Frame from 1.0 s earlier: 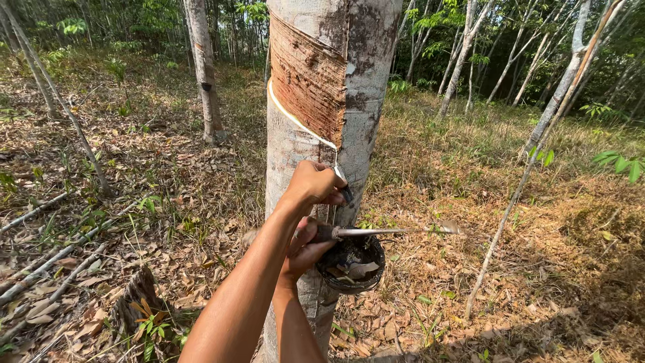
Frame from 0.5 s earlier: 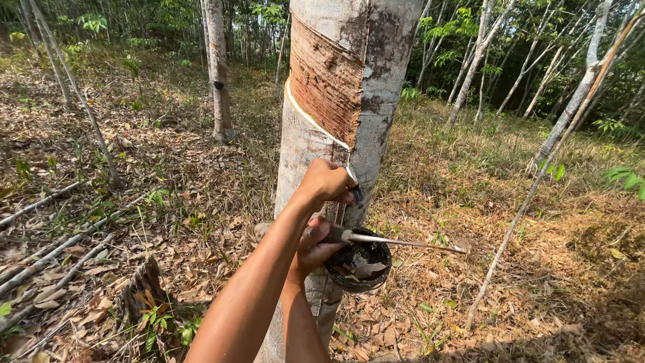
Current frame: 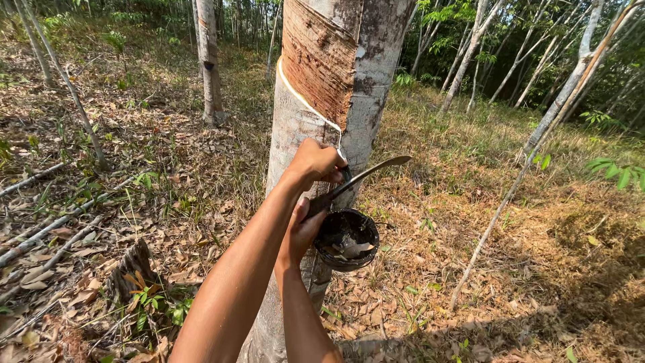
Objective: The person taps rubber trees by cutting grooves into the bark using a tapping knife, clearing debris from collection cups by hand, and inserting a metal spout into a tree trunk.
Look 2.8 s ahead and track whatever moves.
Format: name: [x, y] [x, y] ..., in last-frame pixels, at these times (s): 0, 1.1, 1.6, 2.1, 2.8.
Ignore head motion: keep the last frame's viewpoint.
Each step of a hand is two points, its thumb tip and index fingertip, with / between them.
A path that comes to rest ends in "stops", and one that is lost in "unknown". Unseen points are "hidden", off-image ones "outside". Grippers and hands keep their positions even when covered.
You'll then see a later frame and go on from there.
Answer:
tapping knife with wooden handle: [331, 197] [397, 249] [397, 246] [397, 243] outside
left hand: [341, 162]/[341, 166] [357, 242]/[359, 237] [328, 262]/[287, 226] [361, 273]/[307, 228] outside
right hand: [305, 205]/[306, 205] [375, 249]/[383, 247] [377, 246]/[386, 242] [378, 245]/[385, 241] outside

